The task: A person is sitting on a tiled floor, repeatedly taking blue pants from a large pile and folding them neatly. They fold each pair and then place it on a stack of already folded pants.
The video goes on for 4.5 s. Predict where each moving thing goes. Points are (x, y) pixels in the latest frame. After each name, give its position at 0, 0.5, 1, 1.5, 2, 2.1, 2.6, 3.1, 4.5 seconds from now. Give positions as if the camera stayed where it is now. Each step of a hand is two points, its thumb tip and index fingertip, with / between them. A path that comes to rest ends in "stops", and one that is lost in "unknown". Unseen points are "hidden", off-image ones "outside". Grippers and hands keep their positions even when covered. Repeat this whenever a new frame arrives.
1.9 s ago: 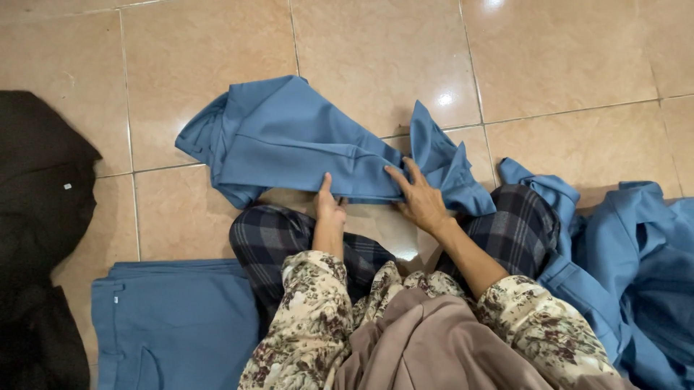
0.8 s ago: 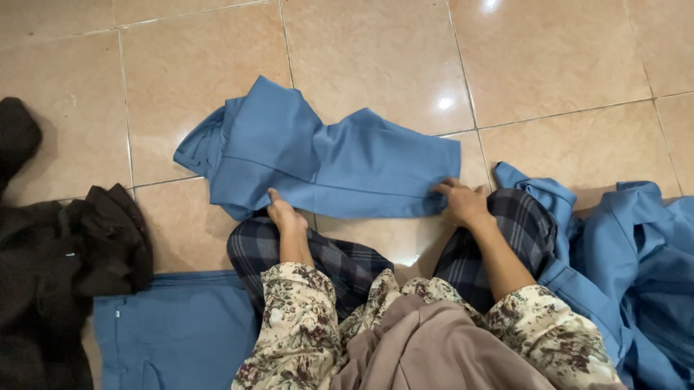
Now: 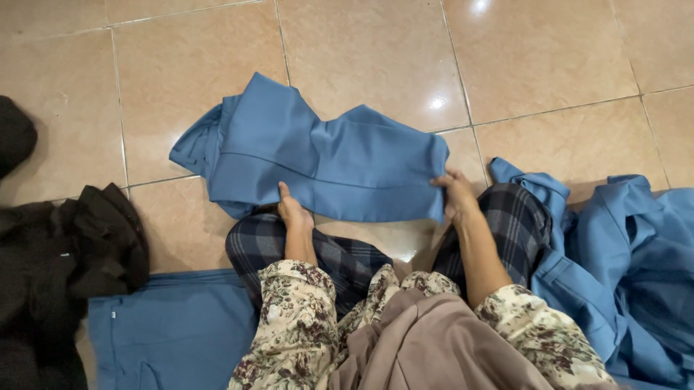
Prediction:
blue pants: (314, 165) (309, 156) (308, 160) (334, 147) (332, 150) (337, 148) (314, 158) stops
left hand: (281, 176)/(285, 190) (255, 177)/(271, 188) (255, 178)/(270, 189) (294, 175)/(303, 188) (353, 145)/(354, 132) (340, 148)/(327, 139) (303, 164)/(285, 148) (330, 211)/(331, 203) (351, 203)/(325, 169)
right hand: (429, 179)/(440, 166) (415, 108)/(427, 69) (413, 162)/(429, 154) (468, 141)/(483, 129) (473, 143)/(481, 145) (474, 147)/(481, 145) (449, 151)/(459, 140) (455, 151)/(463, 141) (442, 143)/(450, 126)

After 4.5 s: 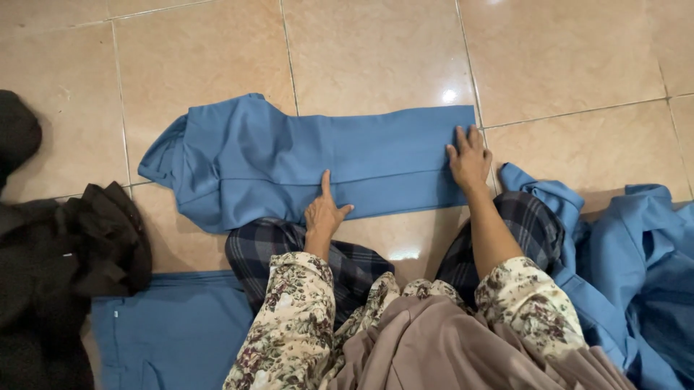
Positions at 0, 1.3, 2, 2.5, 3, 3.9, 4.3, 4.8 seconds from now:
blue pants: (314, 163) (375, 156) (318, 166) (313, 163) (313, 160) (313, 163) (312, 163) (367, 147)
left hand: (350, 207)/(324, 171) (458, 189)/(442, 162) (314, 162)/(310, 171) (312, 187)/(293, 176) (315, 191)/(293, 173) (316, 190)/(295, 173) (308, 179)/(295, 172) (384, 185)/(369, 154)
right hand: (448, 145)/(457, 127) (554, 97)/(549, 78) (363, 171)/(365, 146) (440, 141)/(437, 134) (431, 107)/(422, 101) (428, 120)/(431, 125) (422, 159)/(432, 156) (518, 137)/(528, 139)

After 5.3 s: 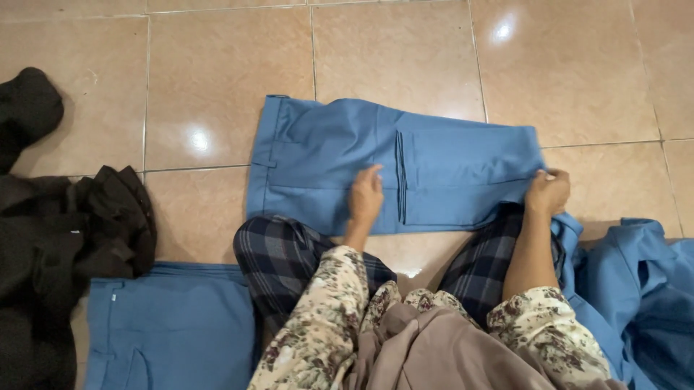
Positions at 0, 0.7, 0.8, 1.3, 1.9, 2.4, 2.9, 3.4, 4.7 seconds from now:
blue pants: (393, 168) (394, 168) (402, 166) (409, 154) (404, 159) (399, 156) (400, 158) (396, 159) (419, 163)
left hand: (377, 177)/(381, 166) (280, 155)/(270, 155) (292, 157)/(283, 154) (274, 118)/(264, 121) (301, 159)/(279, 150) (270, 169)/(250, 156) (388, 208)/(386, 188) (401, 197)/(392, 175) (417, 189)/(424, 187)
right hand: (543, 171)/(548, 172) (409, 182)/(412, 161) (422, 178)/(424, 158) (437, 174)/(441, 155) (435, 172)/(439, 153) (420, 171)/(429, 153) (423, 178)/(428, 158) (409, 170)/(415, 158) (467, 135)/(482, 127)

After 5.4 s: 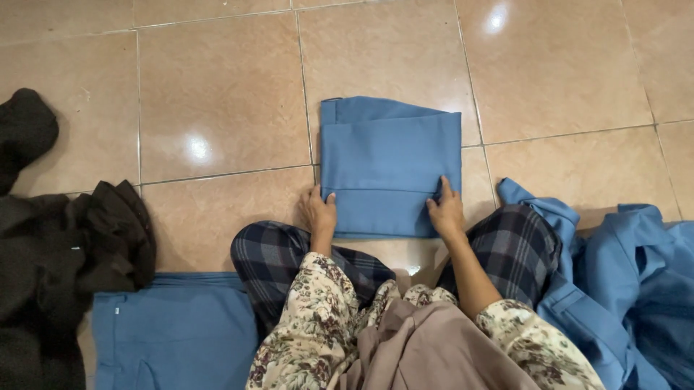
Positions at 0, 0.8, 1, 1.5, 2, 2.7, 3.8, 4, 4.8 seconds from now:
blue pants: (390, 170) (386, 171) (386, 172) (388, 167) (385, 169) (383, 170) (362, 180) (372, 191) (391, 176)
left hand: (332, 195)/(319, 186) (369, 201)/(359, 181) (368, 197)/(354, 179) (368, 199)/(354, 180) (367, 198)/(355, 177) (364, 197)/(353, 178) (339, 195)/(323, 192) (358, 175)/(342, 155) (362, 199)/(377, 197)
right hand: (431, 200)/(444, 179) (365, 206)/(364, 185) (408, 183)/(414, 164) (356, 181)/(362, 153) (410, 135)/(425, 111) (410, 192)/(419, 170) (390, 235)/(384, 208) (401, 233)/(398, 213) (427, 196)/(418, 190)

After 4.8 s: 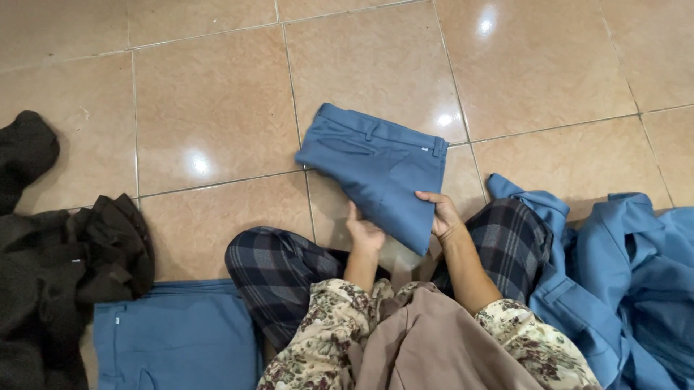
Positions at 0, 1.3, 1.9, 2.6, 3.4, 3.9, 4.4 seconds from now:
blue pants: (380, 173) (382, 178) (370, 180) (118, 382) (164, 385) (156, 389) (156, 389)
left hand: (351, 197)/(367, 195) (342, 184)/(327, 190) (323, 183)/(315, 182) outside outside outside (179, 344)/(142, 354)
right hand: (417, 192)/(409, 188) (434, 178)/(442, 176) (406, 166)/(412, 150) (119, 331)/(102, 314) (165, 323)/(153, 310) (158, 367)/(125, 354) (178, 340)/(155, 316)

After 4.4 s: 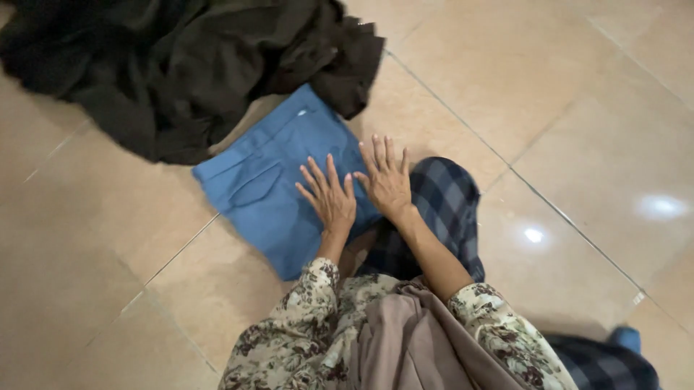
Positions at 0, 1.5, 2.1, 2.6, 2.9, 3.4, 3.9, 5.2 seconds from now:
left hand: (349, 178)/(328, 157) outside outside outside (648, 362)/(631, 366) outside outside outside
right hand: (353, 175)/(360, 145) outside outside outside outside outside outside outside

